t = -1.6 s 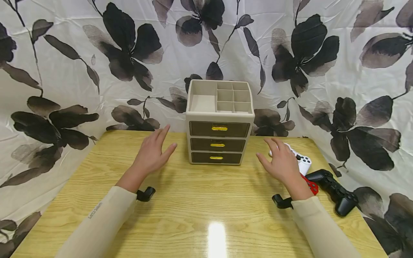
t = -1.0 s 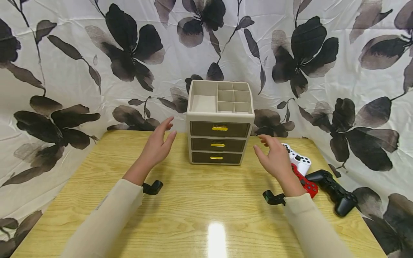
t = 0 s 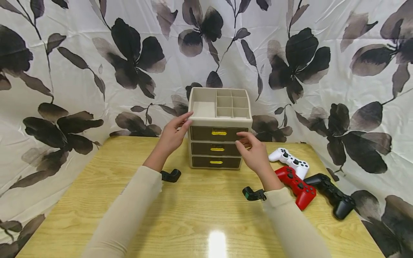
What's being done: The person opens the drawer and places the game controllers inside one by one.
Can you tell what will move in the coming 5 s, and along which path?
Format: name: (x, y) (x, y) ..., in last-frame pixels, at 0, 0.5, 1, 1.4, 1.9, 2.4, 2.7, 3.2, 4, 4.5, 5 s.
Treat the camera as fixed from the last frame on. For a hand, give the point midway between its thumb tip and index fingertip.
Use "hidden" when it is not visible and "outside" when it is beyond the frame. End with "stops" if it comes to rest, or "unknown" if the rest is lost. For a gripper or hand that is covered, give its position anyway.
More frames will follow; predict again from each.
smoky translucent drawer with yellow handle: (219, 134) (219, 134) (219, 134) (219, 134) (219, 135) (219, 137) (220, 140) (220, 143) (220, 146) stops
right hand: (230, 138) (223, 135) (216, 135) (214, 134) (214, 136) (215, 139) (215, 142) (216, 146) (216, 153) (216, 157) (216, 158)

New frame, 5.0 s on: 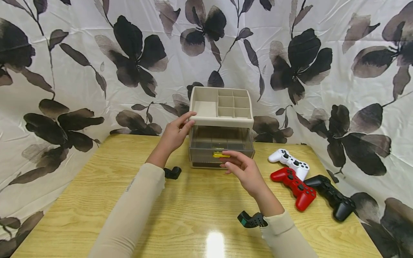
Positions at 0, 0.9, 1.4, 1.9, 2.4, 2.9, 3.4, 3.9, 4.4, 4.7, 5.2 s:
red game controller: (295, 185) (295, 185) (295, 185) (295, 185) (295, 185) (295, 185) (295, 185) (281, 179) (279, 178) (276, 175) (272, 168)
right hand: (218, 158) (229, 167) (245, 173) (257, 171) (265, 169) (273, 170) (280, 173) (282, 177) (282, 178) (280, 175) (278, 167)

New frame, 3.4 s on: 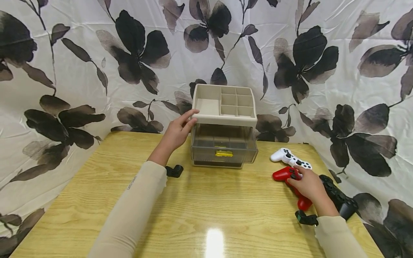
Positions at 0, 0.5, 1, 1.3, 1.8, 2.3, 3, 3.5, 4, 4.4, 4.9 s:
red game controller: (294, 183) (294, 183) (293, 181) (291, 178) (290, 170) (288, 158) (288, 144) (286, 132) (275, 124) (263, 120) (248, 116)
right hand: (283, 172) (284, 176) (284, 178) (282, 174) (281, 167) (279, 156) (278, 141) (276, 129) (265, 120) (254, 116) (241, 112)

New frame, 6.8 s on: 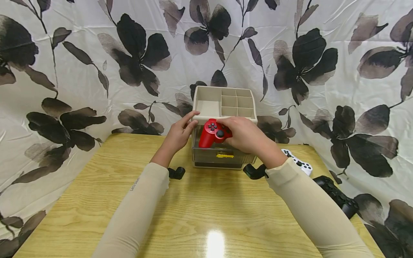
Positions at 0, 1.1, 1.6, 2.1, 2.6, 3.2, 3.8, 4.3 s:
red game controller: (221, 133) (219, 140) (220, 141) (231, 143) stops
right hand: (214, 132) (212, 140) (211, 141) (213, 140) (217, 136) (223, 140) (226, 152) (226, 159)

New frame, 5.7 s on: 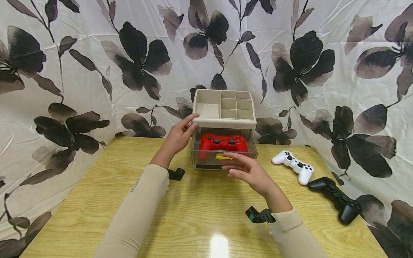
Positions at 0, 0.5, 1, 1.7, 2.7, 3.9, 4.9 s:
smoky translucent drawer with yellow handle: (225, 152) (223, 147) (223, 143) (224, 138) (224, 134) stops
right hand: (221, 162) (219, 157) (218, 150) (217, 142) (217, 136) (218, 150) (218, 151)

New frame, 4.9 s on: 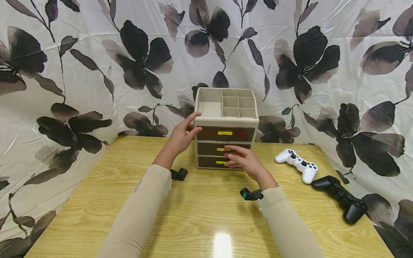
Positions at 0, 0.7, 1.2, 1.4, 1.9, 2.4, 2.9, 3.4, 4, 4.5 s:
smoky translucent drawer with yellow handle: (223, 150) (223, 150) (223, 150) (223, 150) (223, 152) (223, 154) (223, 157) (223, 158) stops
right hand: (220, 150) (218, 150) (218, 151) (218, 152) (218, 154) (219, 158) (219, 160) (218, 163) (218, 166) (219, 169)

